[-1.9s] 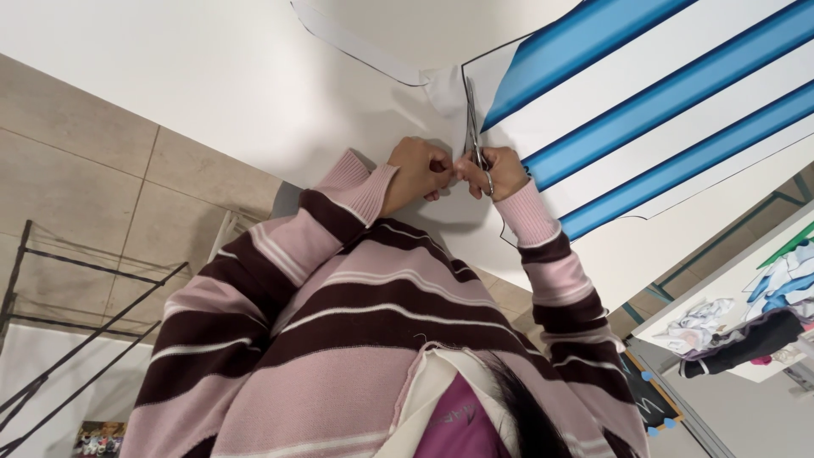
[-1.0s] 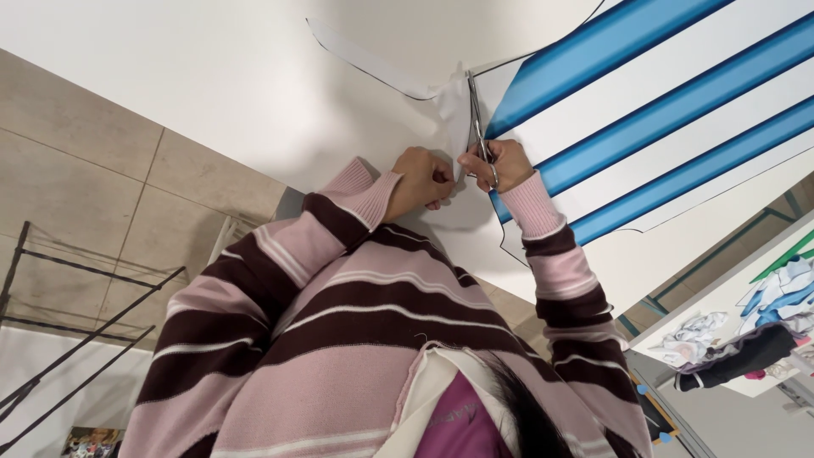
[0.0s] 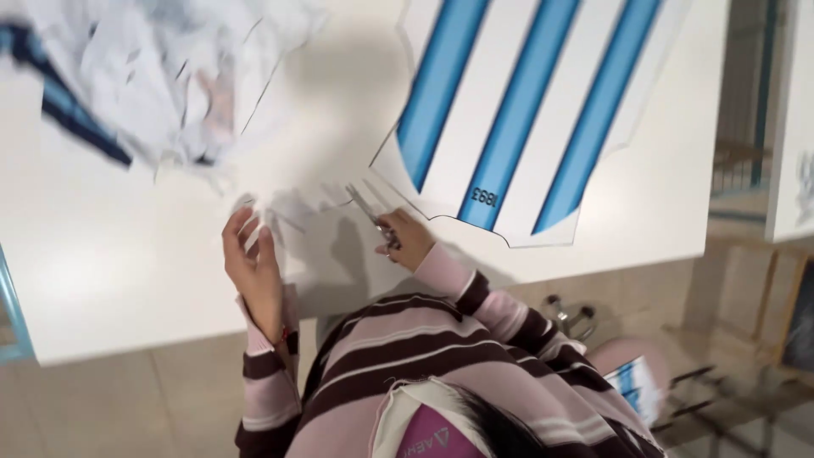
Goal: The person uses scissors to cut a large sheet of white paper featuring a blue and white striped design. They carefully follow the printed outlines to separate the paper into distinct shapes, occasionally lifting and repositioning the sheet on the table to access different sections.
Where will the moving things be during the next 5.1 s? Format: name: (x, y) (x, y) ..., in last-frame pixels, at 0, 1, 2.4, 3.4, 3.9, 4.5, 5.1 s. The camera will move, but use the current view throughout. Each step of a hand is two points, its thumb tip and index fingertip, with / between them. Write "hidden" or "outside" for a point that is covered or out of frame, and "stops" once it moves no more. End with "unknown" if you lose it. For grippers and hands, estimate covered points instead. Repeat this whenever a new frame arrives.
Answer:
metal scissors: (373, 219) (271, 201) (271, 201) (271, 201) (271, 201) (271, 201) (404, 233)
blue and white striped jersey panel: (528, 89) (464, 124) (776, 178) (598, 269) stops
left hand: (267, 230)/(250, 210) (381, 110)/(351, 77) (654, 219)/(679, 208) (442, 177)/(433, 177) (352, 205)/(357, 200) (246, 249)/(214, 236) (367, 245)/(349, 205)
right hand: (375, 252)/(378, 224) (539, 176)/(559, 172) (682, 229)/(730, 216) (506, 207)/(507, 203) (481, 200)/(478, 195) (292, 246)/(272, 210) (418, 249)/(424, 242)

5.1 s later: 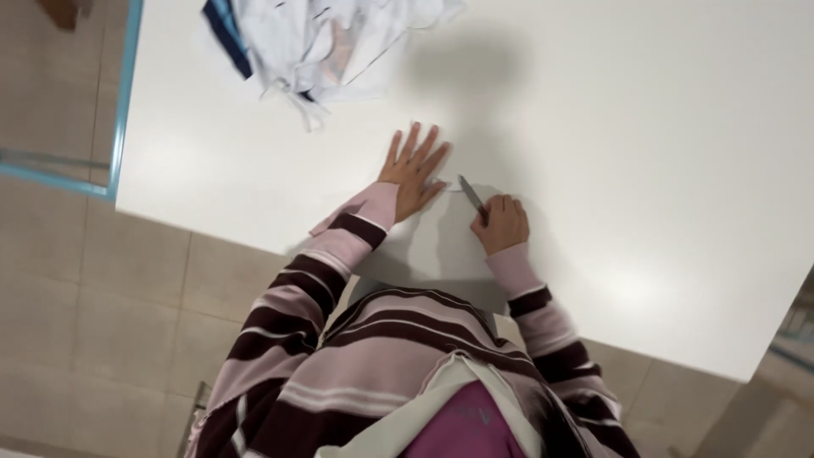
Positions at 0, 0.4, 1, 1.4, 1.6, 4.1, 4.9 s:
metal scissors: (476, 202) (520, 283) (527, 412) (520, 382) (543, 343) outside (650, 184)
large white sheet with navy and blue bands and outlines: (312, 38) (312, 38) (312, 38) (312, 38) (312, 38) (527, 41) (455, 101)
left hand: (444, 183)/(446, 142) (473, 246)/(494, 220) (600, 380)/(629, 376) (502, 288)/(529, 273) (402, 178)/(409, 144) (308, 207)/(330, 206) (490, 198)/(485, 189)
right hand: (482, 216)/(491, 212) (516, 297)/(530, 298) (518, 411)/(525, 417) (507, 381)/(506, 380) (524, 346)/(521, 345) outside (639, 189)/(644, 177)

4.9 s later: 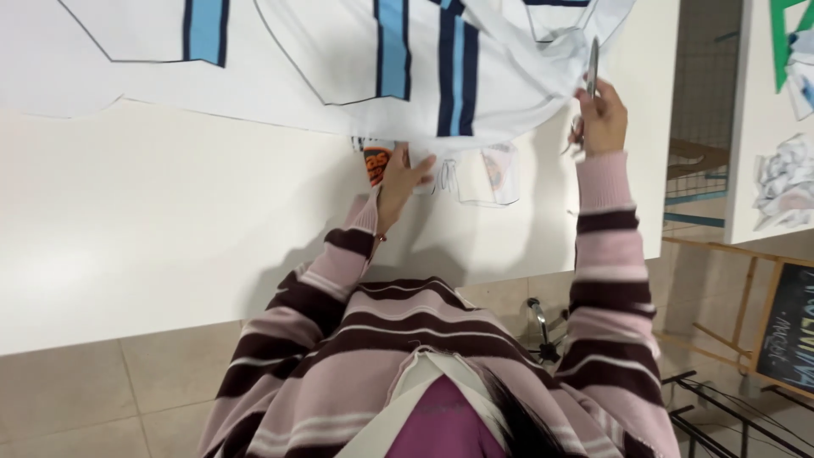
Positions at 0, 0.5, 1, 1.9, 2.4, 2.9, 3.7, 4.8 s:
metal scissors: (591, 83) (459, 206) (454, 195) (452, 190) (446, 180) (492, 174) (476, 215) (462, 213)
large white sheet with navy and blue bands and outlines: (356, 57) (362, 59) (363, 58) (376, 54) (378, 50) (375, 33) (367, 54) (375, 63)
left hand: (433, 156)/(424, 146) (412, 161)/(407, 180) (421, 168)/(398, 189) (432, 186)/(403, 199) (440, 198)/(420, 213) (405, 208)/(395, 209) (388, 253)/(373, 255) (370, 282)/(361, 283)
right hand: (584, 95)/(586, 80) (471, 233)/(452, 207) (450, 218)/(455, 219) (453, 226)/(464, 211) (447, 217)/(458, 201) (481, 200)/(477, 196) (463, 236)/(465, 231) (463, 244)/(450, 239)

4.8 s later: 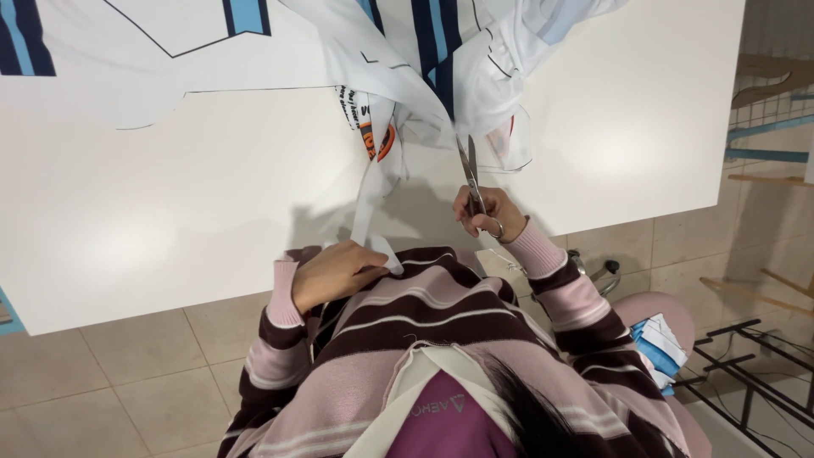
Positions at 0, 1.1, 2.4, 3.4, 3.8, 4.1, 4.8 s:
metal scissors: (473, 188) (707, 205) (540, 49) (590, 44) (509, 76) (420, 203) (475, 231)
large white sheet with navy and blue bands and outlines: (356, 38) outside outside (421, 16) (334, 114) stops
bunch of white scraps with orange logos: (413, 142) (623, 175) hidden hidden hidden hidden hidden
left hand: (383, 271)/(375, 272) (427, 142)/(441, 118) (343, 26)/outside (316, 125)/(279, 86) (411, 324)/(387, 289) outside (446, 388)/(461, 365)
right hand: (475, 222)/(463, 217) (661, 197)/(688, 191) (536, 61)/(542, 24) (564, 46)/(590, 28) (510, 93)/(518, 59) (409, 216)/(403, 196) (470, 253)/(470, 236)

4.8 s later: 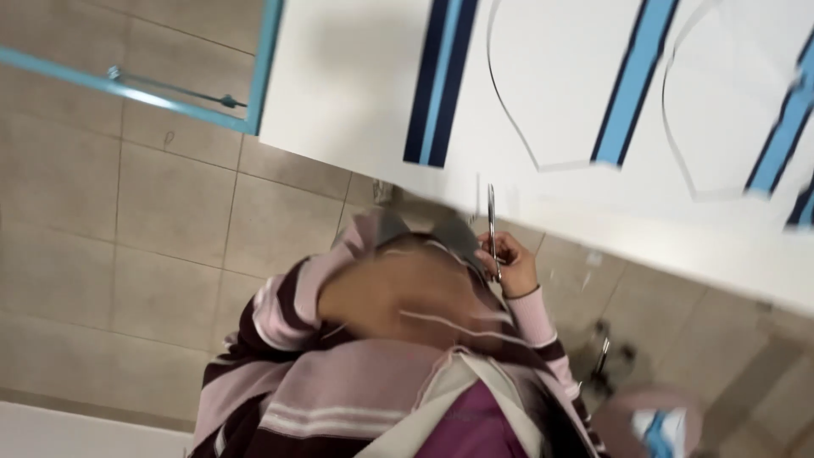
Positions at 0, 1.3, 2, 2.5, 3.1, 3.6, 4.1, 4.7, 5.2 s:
metal scissors: (492, 235) (479, 214) (480, 206) (483, 201) (485, 188) (487, 180) (490, 172) (495, 168) (498, 165)
large white sheet with navy and blue bands and outlines: (636, 102) (641, 102) (639, 89) (638, 80) (642, 64) (642, 66) (642, 71) (646, 77) (650, 75)
left hand: (450, 348)/(475, 329) (471, 171)/(481, 169) (470, 174)/(483, 168) (472, 173)/(485, 164) (474, 169)/(486, 158) (475, 171)/(484, 162) (472, 171)/(479, 166) stops
right hand: (479, 254)/(484, 239) (460, 224)/(466, 239) (462, 221)/(465, 236) (464, 215)/(471, 231) (464, 202)/(471, 217) (467, 193)/(472, 210) (472, 184)/(476, 206) (477, 180)/(480, 203) (480, 178)/(483, 201)

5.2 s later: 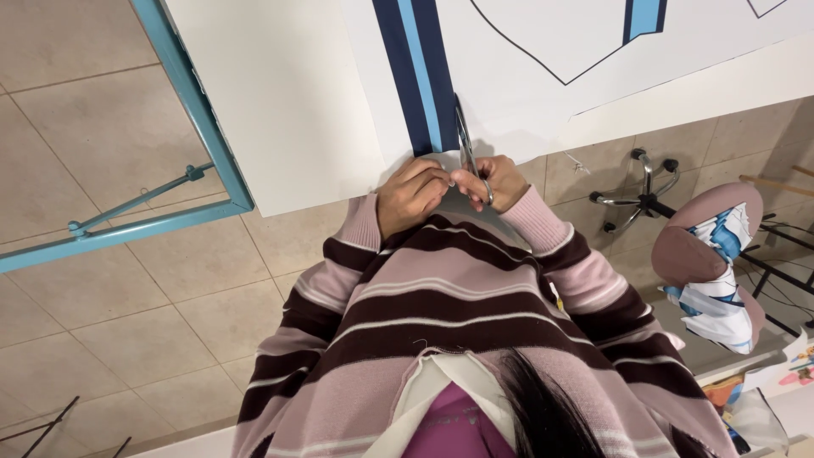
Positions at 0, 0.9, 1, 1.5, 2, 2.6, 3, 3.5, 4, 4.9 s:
metal scissors: (467, 148) (468, 129) (468, 129) (469, 113) (466, 99) (465, 93) (462, 88) (435, 111) (431, 116) (423, 101)
large white sheet with navy and blue bands and outlines: (598, 56) (603, 54) (603, 54) (603, 52) (606, 52) (608, 49) (629, 13) (605, 29) (583, 33) (582, 23)
left hand: (440, 190)/(443, 186) (443, 191)/(444, 188) (443, 192)/(445, 189) (447, 192)/(445, 190) (446, 191)/(445, 191) (447, 189)/(446, 189) (447, 193)/(448, 190) (397, 141)/(369, 55) (388, 168)/(345, 69) (381, 168)/(339, 68)
right hand: (452, 175)/(467, 192) (452, 154)/(465, 172) (453, 156)/(468, 173) (450, 139)/(464, 159) (449, 125)/(465, 147) (448, 122)/(467, 142) (443, 117)/(463, 134) (417, 126)/(435, 146) (414, 139)/(431, 154) (406, 130)/(426, 146)

